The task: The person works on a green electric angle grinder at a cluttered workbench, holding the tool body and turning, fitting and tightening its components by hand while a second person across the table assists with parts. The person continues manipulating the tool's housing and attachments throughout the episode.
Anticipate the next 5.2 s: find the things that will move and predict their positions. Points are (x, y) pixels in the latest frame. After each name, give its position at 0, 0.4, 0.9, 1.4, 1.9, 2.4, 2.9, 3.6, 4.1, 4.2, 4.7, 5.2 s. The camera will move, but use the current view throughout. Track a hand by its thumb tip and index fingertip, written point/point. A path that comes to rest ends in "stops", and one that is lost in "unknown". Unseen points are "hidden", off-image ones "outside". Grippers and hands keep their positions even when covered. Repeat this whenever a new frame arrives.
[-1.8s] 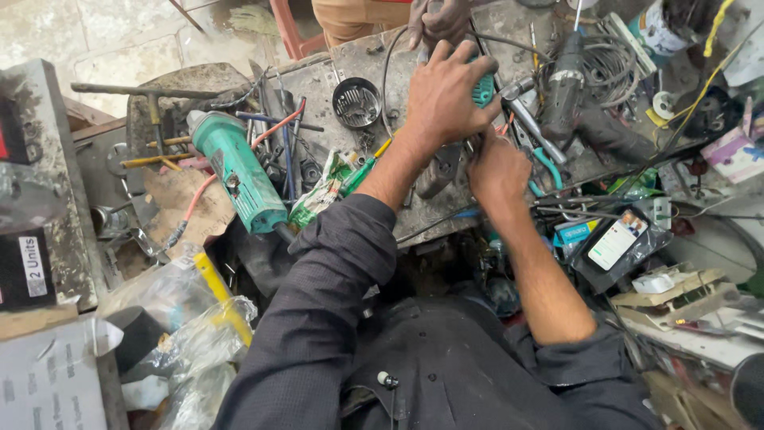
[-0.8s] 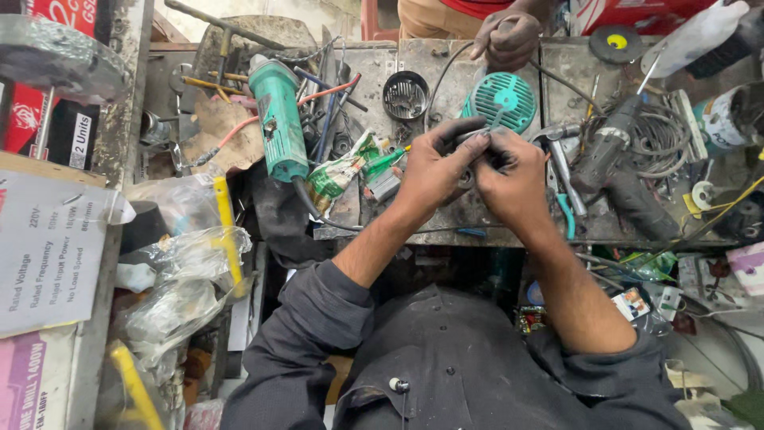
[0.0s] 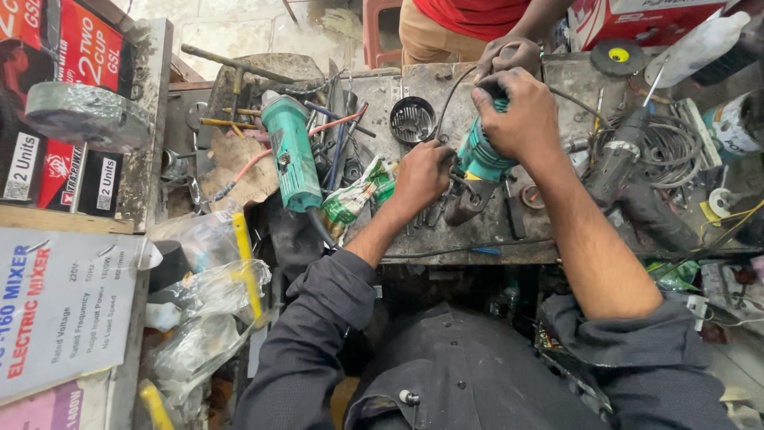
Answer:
small black-handled hand tool: (451, 171) (458, 170) (446, 163) (434, 121) (456, 101) (468, 121) (454, 144) (454, 156) (453, 154) (454, 150) (454, 150) (428, 120)
left hand: (449, 164)/(450, 159) (450, 166)/(446, 163) (437, 126)/(434, 144) (418, 96)/(437, 124) (438, 81)/(460, 108) (469, 124)/(470, 119) (454, 150)/(458, 145) (457, 163)/(457, 153) (458, 163)/(458, 151) (456, 161)/(457, 150) (450, 139)/(444, 145) (408, 104)/(430, 126)
right hand: (474, 95)/(486, 85) (473, 93)/(484, 87) (467, 112)/(486, 109) (475, 122)/(488, 118) (477, 130)/(485, 126) (494, 111)/(493, 108) (499, 107)/(492, 106) (495, 108)/(490, 105) (495, 107)/(488, 104) (495, 107)/(487, 105) (494, 109)/(489, 106) (485, 123)/(490, 117)

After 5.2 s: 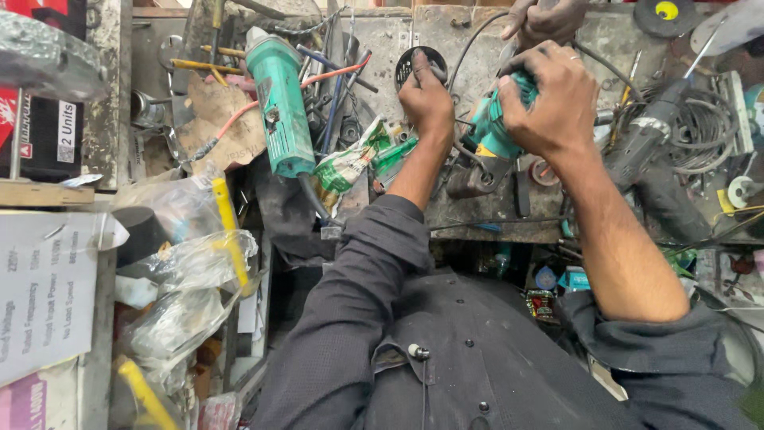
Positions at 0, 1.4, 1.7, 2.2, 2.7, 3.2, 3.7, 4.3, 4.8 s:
green angle grinder with round vented cap: (494, 131) (506, 128) (510, 123) (523, 127) (519, 125) (512, 127) (512, 128) (510, 126) (501, 139)
small black-handled hand tool: (439, 74) (479, 91) (478, 114) (492, 73) (510, 86) (503, 87) (502, 83) (500, 88) (483, 88)
left hand: (419, 53)/(441, 81) (475, 93)/(475, 85) (479, 124)/(484, 115) (494, 76)/(499, 68) (510, 90)/(516, 80) (500, 93)/(499, 87) (498, 90)/(496, 86) (495, 90)/(495, 89) (487, 24)/(479, 46)
right hand: (508, 85)/(514, 77) (522, 72)/(523, 64) (530, 69)/(529, 66) (563, 82)/(552, 77) (557, 82)/(547, 76) (537, 76)/(531, 74) (536, 77)/(529, 72) (533, 76)/(527, 74) (517, 93)/(516, 88)

